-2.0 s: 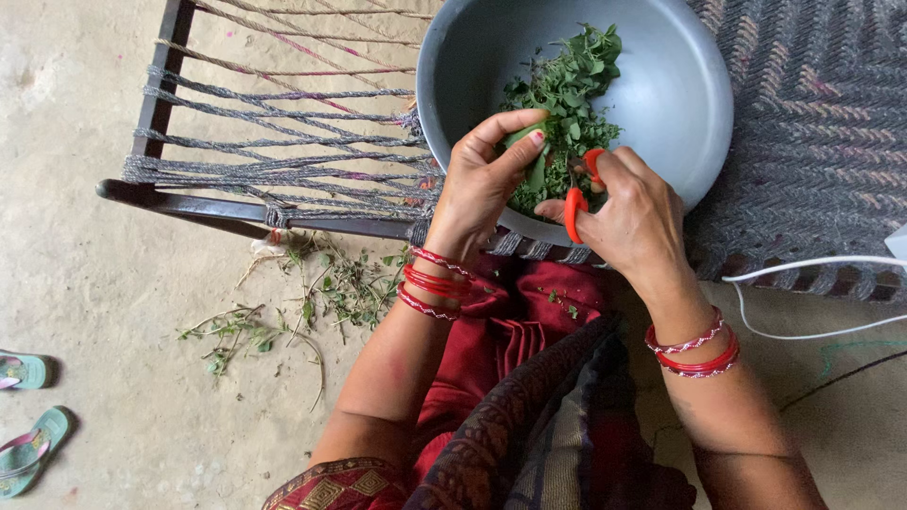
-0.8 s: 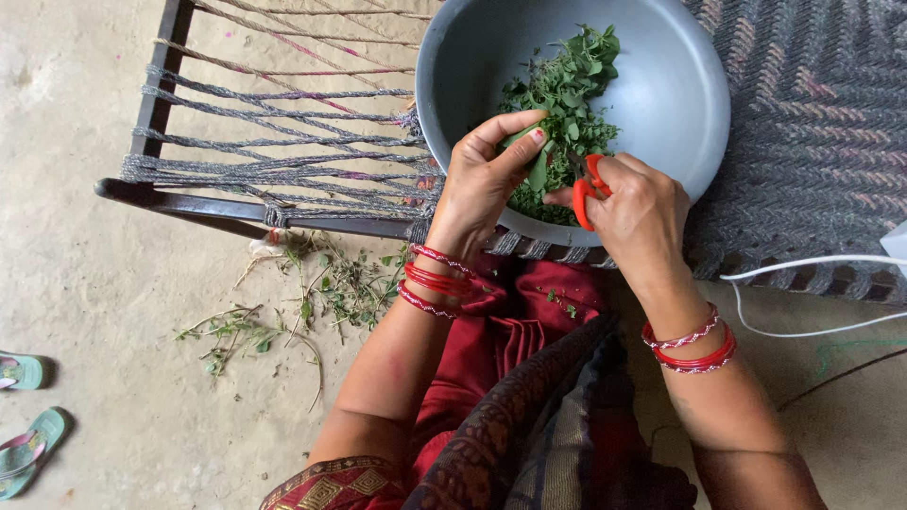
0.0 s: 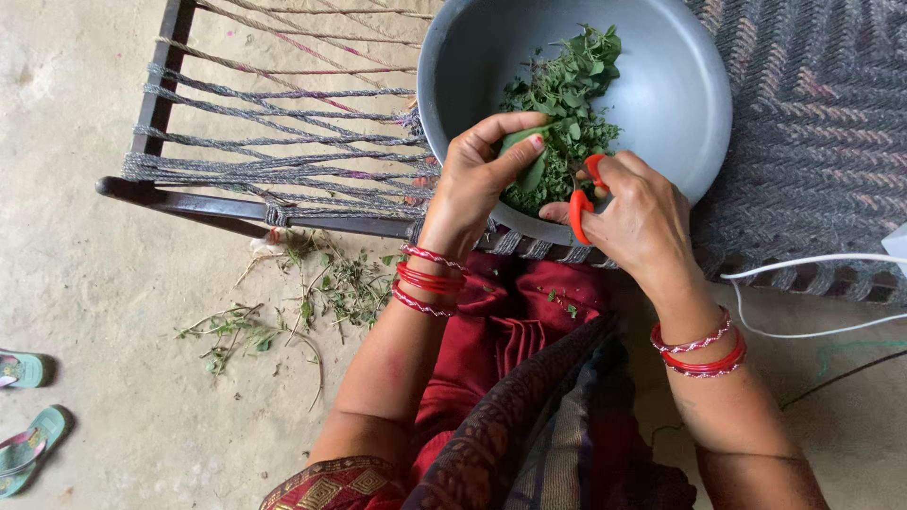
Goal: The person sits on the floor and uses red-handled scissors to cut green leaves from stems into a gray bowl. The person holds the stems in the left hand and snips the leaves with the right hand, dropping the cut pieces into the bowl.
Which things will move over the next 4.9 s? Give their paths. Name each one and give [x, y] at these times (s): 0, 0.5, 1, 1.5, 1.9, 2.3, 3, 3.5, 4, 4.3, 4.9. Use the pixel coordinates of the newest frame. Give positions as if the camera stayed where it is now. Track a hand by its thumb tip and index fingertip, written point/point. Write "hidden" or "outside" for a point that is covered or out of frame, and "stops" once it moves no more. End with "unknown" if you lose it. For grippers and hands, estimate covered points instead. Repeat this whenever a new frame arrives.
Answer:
red-handled scissors: [582, 186] [587, 184] [584, 176] [622, 144] [606, 134] [625, 130] [600, 149] [601, 150] [580, 167] [559, 184] [540, 185]
small bunch of leafy green stems: [536, 147] [536, 148] [542, 148] [533, 141] [546, 145] [540, 138] [558, 140] [545, 129] [524, 120] [513, 110] [522, 109]
left hand: [536, 140]/[544, 121] [539, 142]/[547, 124] [541, 147]/[548, 132] [530, 134]/[539, 116] [555, 145]/[560, 133] [528, 130]/[542, 112] [550, 146]/[564, 128] [525, 130]/[539, 116] [503, 124]/[514, 108] [492, 116]/[502, 98] [503, 115]/[511, 98]
right hand: [543, 213]/[592, 176] [550, 200]/[600, 183] [549, 192]/[593, 179] [572, 163]/[586, 134] [568, 137]/[575, 136] [577, 138]/[588, 115] [566, 141]/[578, 120] [557, 170]/[578, 132] [576, 182]/[588, 158] [545, 200]/[560, 182] [514, 203]/[549, 184]

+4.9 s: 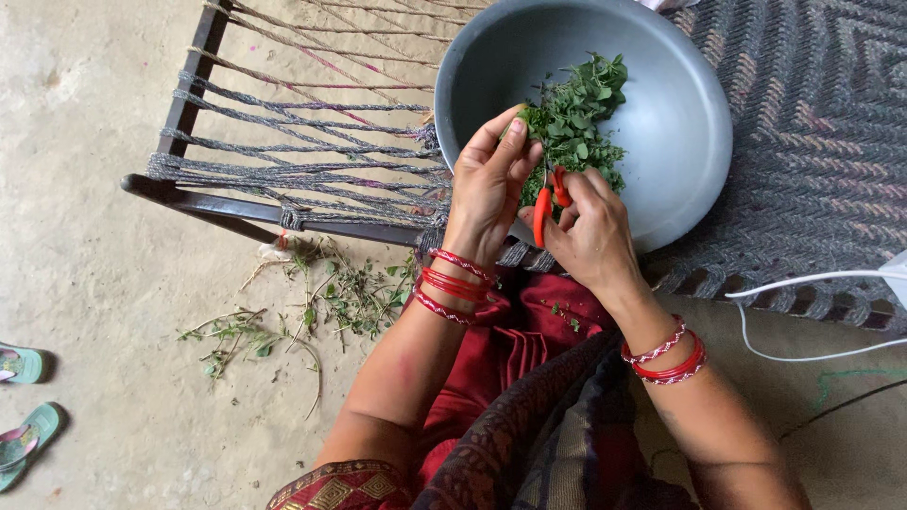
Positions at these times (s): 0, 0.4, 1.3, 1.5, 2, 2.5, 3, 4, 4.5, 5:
red-handled scissors: [548, 194] [552, 193] [556, 195] [556, 197] [558, 199] [567, 196] [566, 195] [570, 200] [575, 199] [578, 197]
small bunch of leafy green stems: [534, 122] [538, 124] [541, 130] [540, 131] [535, 129] [546, 139] [542, 136] [544, 141] stops
left hand: [516, 126]/[524, 111] [521, 130]/[529, 115] [530, 135]/[537, 122] [528, 134]/[535, 121] [520, 132]/[533, 119] [538, 141]/[546, 127] [529, 135]/[539, 123] [537, 144]/[546, 130] [543, 146]/[549, 132] [546, 149]/[552, 140]
right hand: [523, 210]/[558, 193] [533, 204]/[564, 204] [529, 210]/[567, 199] [533, 208]/[570, 204] [531, 215]/[567, 203] [538, 215]/[576, 197] [540, 212]/[579, 209] [540, 220]/[575, 189] [547, 213]/[588, 203] [551, 210]/[594, 206]

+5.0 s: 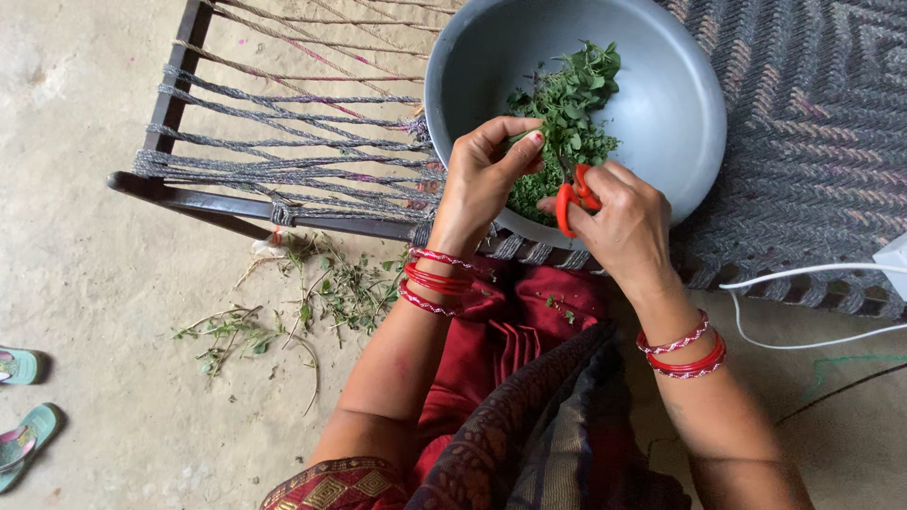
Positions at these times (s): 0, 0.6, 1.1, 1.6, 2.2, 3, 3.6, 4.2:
small bunch of leafy green stems: [540, 136] [528, 118] [538, 122] [534, 122] [532, 126] [538, 130] [540, 129] [546, 133]
left hand: [538, 138]/[544, 129] [509, 120]/[520, 105] [524, 124]/[534, 109] [521, 125]/[531, 109] [521, 130]/[530, 115] [528, 135]/[537, 119] stops
right hand: [544, 201]/[588, 196] [525, 213]/[565, 186] [529, 205]/[570, 188] [526, 207]/[567, 184] [531, 205]/[574, 206] [528, 211]/[570, 186] [533, 205]/[573, 197] [538, 199]/[576, 199]

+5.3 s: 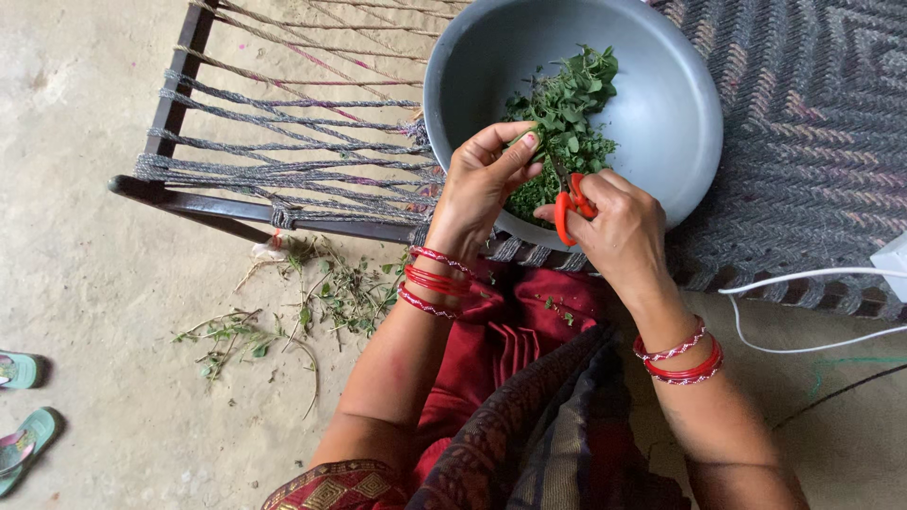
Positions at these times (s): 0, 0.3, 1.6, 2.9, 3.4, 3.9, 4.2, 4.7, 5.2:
red-handled scissors: [567, 194] [567, 191] [564, 196] [596, 166] [596, 161] [597, 163] [579, 186] stops
small bunch of leafy green stems: [540, 137] [540, 137] [535, 128] [561, 154] [570, 154] [554, 143] [544, 135] [551, 144] [550, 144]
left hand: [529, 140]/[536, 130] [526, 141]/[534, 128] [516, 131]/[526, 115] [544, 152]/[554, 141] [553, 150]/[568, 147] [535, 140]/[550, 135] [522, 135]/[535, 130] [528, 142]/[544, 140] [526, 142]/[543, 140]
right hand: [540, 209]/[583, 203] [540, 209]/[583, 205] [534, 215]/[575, 201] [559, 180]/[573, 142] [566, 160]/[584, 148] [560, 174]/[581, 143] [544, 210]/[581, 164] [548, 216]/[581, 169] [557, 215]/[587, 177]

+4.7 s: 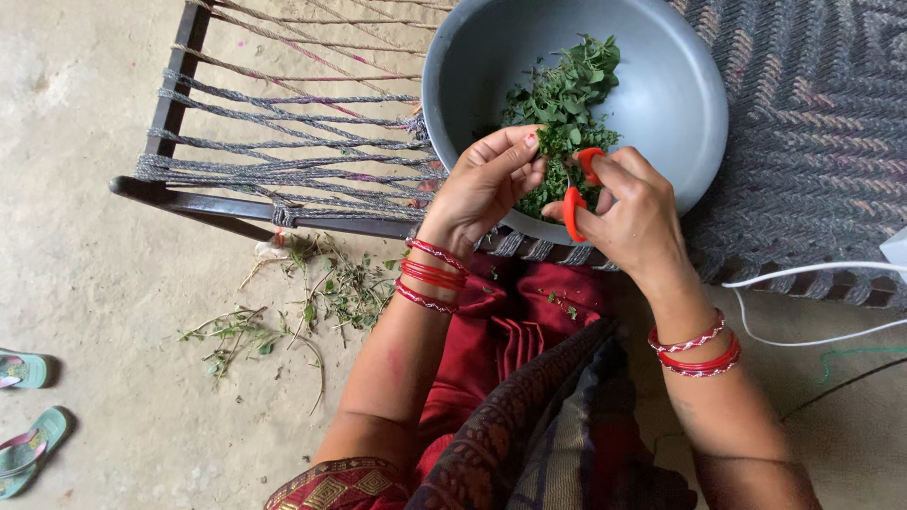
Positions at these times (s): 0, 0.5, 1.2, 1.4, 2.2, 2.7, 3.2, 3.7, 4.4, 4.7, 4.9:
left hand: [526, 137]/[542, 134] [524, 137]/[542, 135] [524, 133]/[539, 133] [527, 137]/[544, 133] [524, 133]/[538, 130] [533, 138]/[547, 136] [532, 137]/[545, 136] [525, 132]/[542, 127] [528, 133]/[543, 128] [523, 126]/[539, 123] [519, 127]/[533, 118]
right hand: [546, 212]/[579, 164] [556, 210]/[586, 172] [556, 203]/[588, 155] [556, 206]/[583, 154] [541, 218]/[583, 145] [537, 222]/[581, 158] [549, 208]/[585, 156] [528, 220]/[576, 141] [548, 197]/[578, 160] [536, 209]/[584, 148] [529, 216]/[586, 138]

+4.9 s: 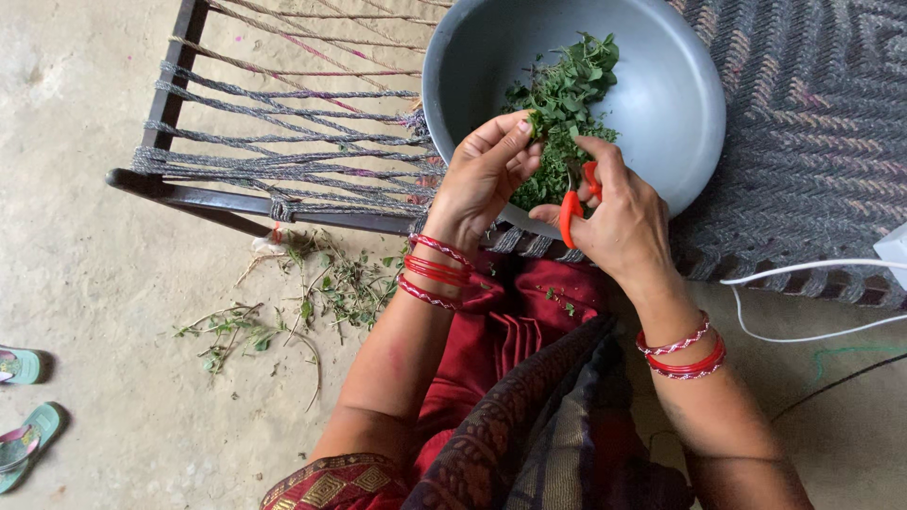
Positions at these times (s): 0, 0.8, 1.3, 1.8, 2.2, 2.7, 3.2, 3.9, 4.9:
red-handled scissors: [575, 190] [582, 189] [582, 186] [572, 191] [573, 191] [576, 189] [597, 169] [590, 175] [572, 190]
small bunch of leafy green stems: [540, 126] [550, 135] [555, 138] [542, 127] [552, 133] [548, 132] [567, 149] [567, 156] [549, 134]
left hand: [519, 126]/[533, 118] [537, 134]/[549, 130] [543, 138]/[552, 136] [522, 129]/[535, 118] [535, 135]/[548, 129] [530, 134]/[542, 127] [546, 144]/[560, 140] [549, 155]/[557, 154] [531, 133]/[543, 126]
right hand: [529, 216]/[587, 137] [541, 198]/[585, 148] [543, 195]/[584, 145] [529, 213]/[581, 137] [526, 209]/[581, 138] [540, 201]/[576, 154] [564, 169]/[579, 135] [563, 165]/[579, 147] [528, 212]/[574, 138]

